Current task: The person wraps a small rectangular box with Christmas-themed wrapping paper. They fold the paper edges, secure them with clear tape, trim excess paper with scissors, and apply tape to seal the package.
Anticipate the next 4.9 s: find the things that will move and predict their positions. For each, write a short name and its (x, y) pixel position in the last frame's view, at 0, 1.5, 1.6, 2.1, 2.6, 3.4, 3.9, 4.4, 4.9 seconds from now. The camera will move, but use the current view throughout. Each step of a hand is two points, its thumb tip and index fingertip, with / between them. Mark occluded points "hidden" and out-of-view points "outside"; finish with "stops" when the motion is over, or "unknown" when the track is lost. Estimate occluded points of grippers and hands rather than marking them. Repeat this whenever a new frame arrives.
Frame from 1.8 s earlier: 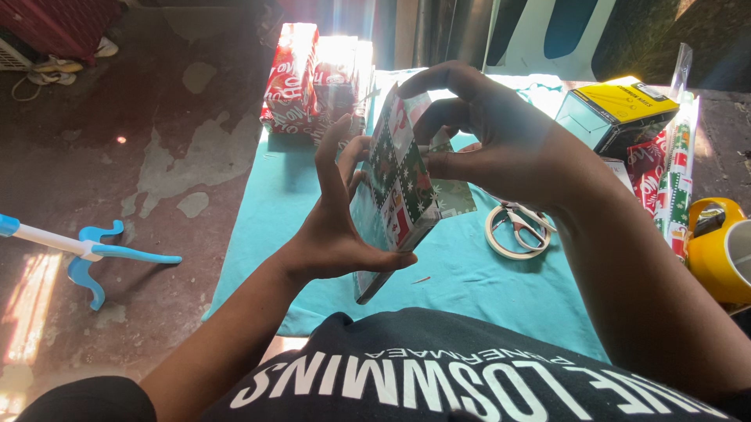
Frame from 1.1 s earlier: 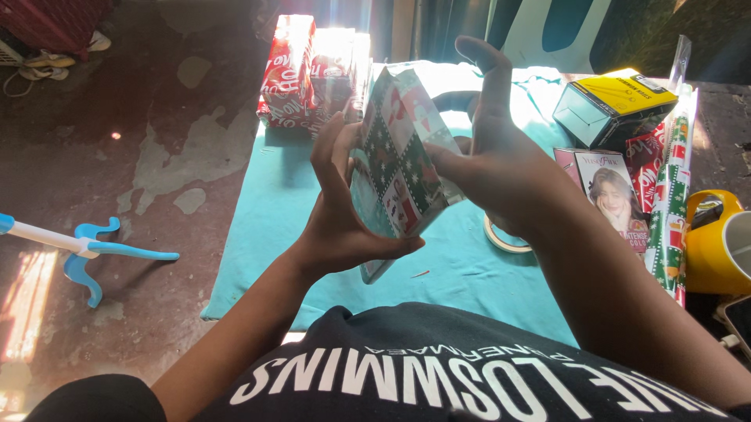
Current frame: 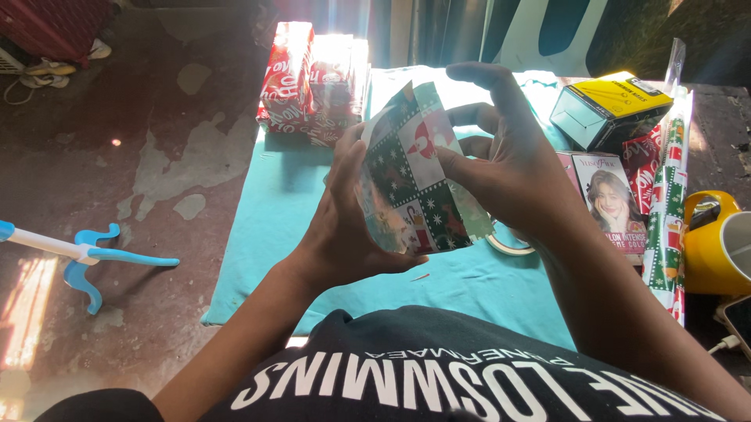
flat box in green Christmas wrapping paper: (413, 178) (405, 201) (403, 205) (409, 217) (407, 198) (389, 204) (384, 201) (375, 201) (374, 201)
small strip of tape: hidden (383, 152) (382, 157) (409, 177) hidden hidden hidden hidden hidden
left hand: (425, 259)/(365, 153) (386, 229)/(357, 170) (387, 233)/(356, 175) (393, 242)/(386, 187) (383, 230)/(346, 150) (376, 220)/(383, 175) (373, 209)/(402, 177) (372, 206)/(411, 180) (373, 204)/(414, 181)
right hand: (432, 157)/(458, 75) (468, 154)/(452, 165) (461, 163)/(449, 177) (434, 195)/(422, 142) (485, 117)/(485, 110) (475, 166)/(467, 163) (467, 179)/(460, 173) (462, 182)/(459, 172) (459, 188)/(462, 175)

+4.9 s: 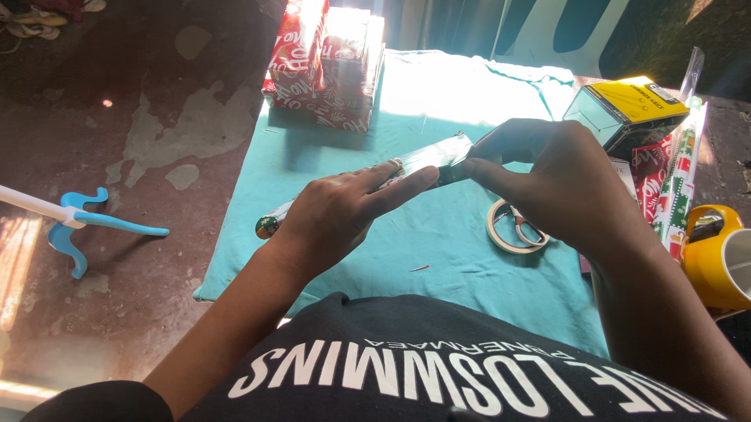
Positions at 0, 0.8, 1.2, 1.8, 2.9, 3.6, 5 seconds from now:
left hand: (382, 186)/(430, 165) (382, 184)/(434, 167) (379, 185)/(433, 168) (384, 189)/(433, 169) (390, 205)/(436, 205) (400, 214)/(435, 214) (395, 208)/(443, 214)
right hand: (475, 176)/(477, 163) (463, 174)/(465, 161) (461, 174)/(465, 157) (474, 162)/(470, 152) (482, 190)/(473, 190) (473, 198)/(473, 192) (471, 196)/(477, 166)

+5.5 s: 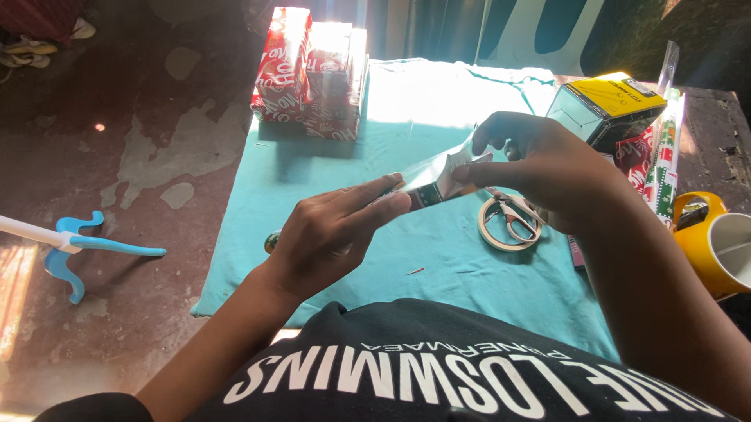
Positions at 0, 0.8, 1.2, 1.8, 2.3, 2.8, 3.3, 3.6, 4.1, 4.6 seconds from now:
flat box in green Christmas wrapping paper: (393, 193) (403, 182) (422, 169) (394, 211) (403, 200) (402, 187) (397, 188) (400, 184) (397, 179) (397, 173)
left hand: (380, 208)/(408, 190) (391, 208)/(376, 161) (391, 207)/(352, 126) (392, 183)/(375, 139) (392, 155)/(393, 156) (393, 170)/(390, 145) (377, 165)/(381, 154) (385, 165)/(384, 154) (379, 163)/(381, 156) (357, 169)/(373, 159)
right hand: (461, 177)/(475, 157) (522, 133)/(472, 144) (497, 139)/(488, 109) (460, 163)/(450, 156) (447, 165)/(444, 147) (449, 165)/(447, 137) (447, 164)/(443, 143) (448, 165)/(447, 140) (460, 160)/(444, 136) (468, 156)/(458, 115)

